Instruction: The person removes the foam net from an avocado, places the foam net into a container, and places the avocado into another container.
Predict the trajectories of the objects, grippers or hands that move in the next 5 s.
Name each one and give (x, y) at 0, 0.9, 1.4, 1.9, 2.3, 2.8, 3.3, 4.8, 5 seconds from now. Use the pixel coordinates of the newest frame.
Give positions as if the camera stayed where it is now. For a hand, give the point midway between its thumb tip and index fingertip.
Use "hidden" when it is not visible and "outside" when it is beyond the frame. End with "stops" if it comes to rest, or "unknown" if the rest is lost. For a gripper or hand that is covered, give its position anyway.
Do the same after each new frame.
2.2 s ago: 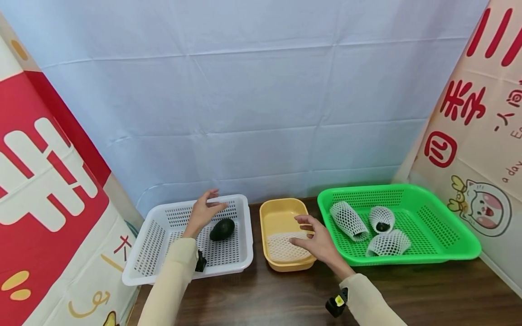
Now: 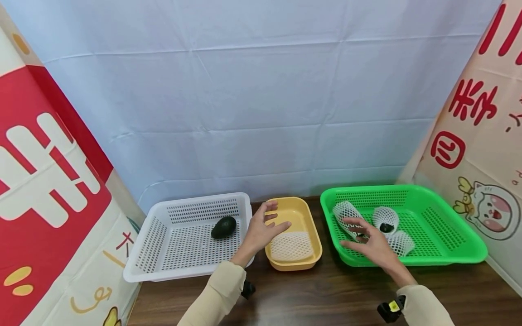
white foam net: (398, 243) (398, 243) (398, 243) (398, 243) (398, 243) (398, 243) (398, 243) (398, 243) (387, 245)
left hand: (289, 212) (313, 230) (321, 237) (329, 241) (334, 247) (340, 249) (345, 246) (348, 236) (349, 235)
right hand: (349, 230) (366, 234) (376, 235) (380, 237) (382, 237) (385, 237) (393, 235) (393, 238) (391, 239)

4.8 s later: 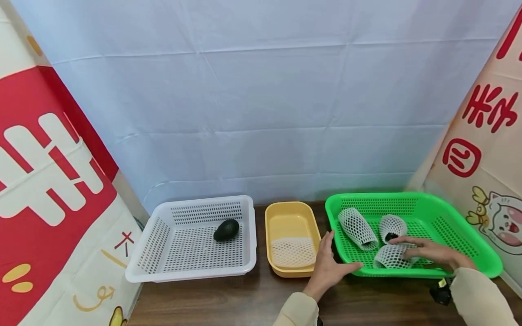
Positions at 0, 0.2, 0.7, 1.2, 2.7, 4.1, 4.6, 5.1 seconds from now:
dark green avocado: (396, 255) (395, 256) (392, 256) (390, 256) (389, 252) (390, 246) (391, 240) (387, 241)
white foam net: (396, 255) (394, 256) (391, 256) (389, 256) (390, 252) (390, 246) (391, 240) (387, 241)
right hand: (401, 247) (399, 248) (394, 249) (393, 249) (394, 245) (399, 237) stops

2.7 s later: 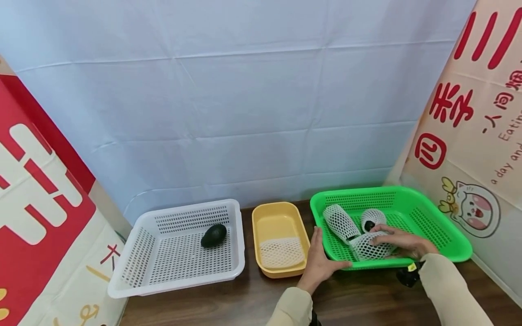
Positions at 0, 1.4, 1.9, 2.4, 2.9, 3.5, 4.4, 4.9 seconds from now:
dark green avocado: (372, 245) (372, 239) (373, 234) (370, 235) (362, 236) (352, 242) (338, 243) (333, 245)
white foam net: (372, 245) (372, 239) (373, 234) (370, 235) (362, 236) (352, 242) (338, 243) (333, 245)
left hand: (341, 242) (336, 233) (331, 232) (326, 231) (324, 231) (322, 230) (333, 234) (328, 236)
right hand: (376, 237) (380, 230) (381, 226) (379, 227) (372, 229) (361, 235) (348, 237) (343, 238)

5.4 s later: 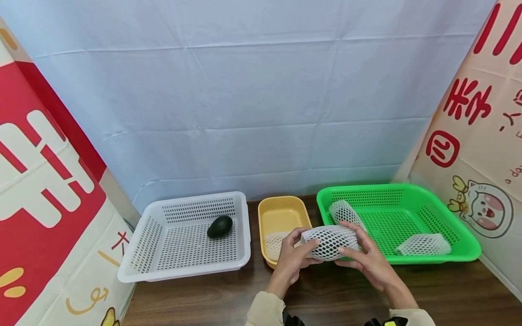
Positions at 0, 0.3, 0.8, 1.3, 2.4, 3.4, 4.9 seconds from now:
dark green avocado: (330, 243) (325, 249) (322, 260) (314, 270) (298, 293) (292, 299) (289, 300)
white foam net: (330, 243) (325, 249) (323, 260) (315, 270) (299, 293) (292, 299) (291, 300)
left hand: (322, 235) (318, 241) (316, 251) (309, 261) (293, 283) (287, 289) (273, 296)
right hand: (347, 234) (343, 242) (337, 256) (328, 267) (309, 288) (303, 294) unknown

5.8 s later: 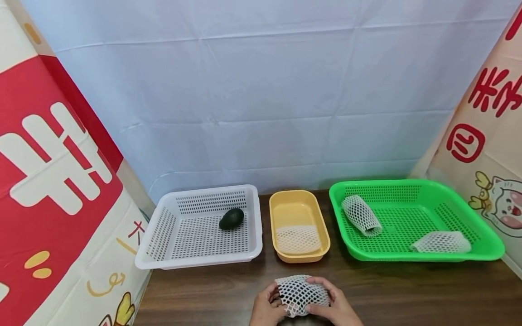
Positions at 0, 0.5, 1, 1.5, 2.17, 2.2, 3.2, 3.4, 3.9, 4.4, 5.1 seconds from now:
dark green avocado: (299, 295) (298, 294) (298, 295) (297, 295) (296, 295) (296, 295) (292, 294) (292, 294) (292, 295) (285, 293) (271, 277)
white foam net: (301, 295) (302, 294) (301, 295) (301, 295) (301, 295) (302, 295) (309, 295) (308, 295) (309, 296) (315, 292) (318, 275)
left hand: (290, 295) (292, 294) (290, 295) (288, 295) (288, 293) (289, 292) (290, 291) (289, 291) (291, 292) (284, 291) (270, 274)
right hand: (313, 290) (312, 289) (314, 288) (323, 287) (322, 290) (323, 290) (330, 288) (329, 289) (329, 292) (335, 287) (339, 274)

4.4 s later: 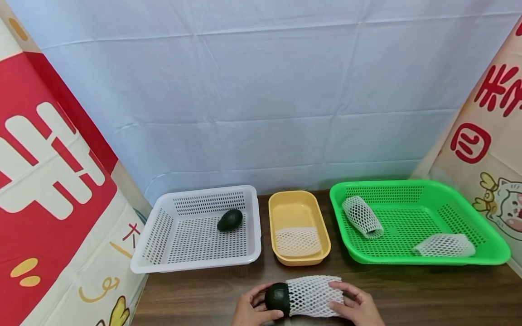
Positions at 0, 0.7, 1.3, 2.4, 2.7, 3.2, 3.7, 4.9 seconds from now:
dark green avocado: (285, 298) (270, 281) (252, 259) (231, 238) (230, 233) (229, 231) (230, 227) (238, 244)
white foam net: (315, 296) (318, 280) (312, 255) (301, 224) (300, 218) (295, 212) (291, 211) (290, 219)
left hand: (283, 295) (269, 279) (253, 260) (236, 238) (234, 234) (238, 231) (237, 229) (243, 245)
right hand: (335, 292) (340, 278) (337, 256) (319, 222) (317, 216) (311, 210) (306, 208) (304, 220)

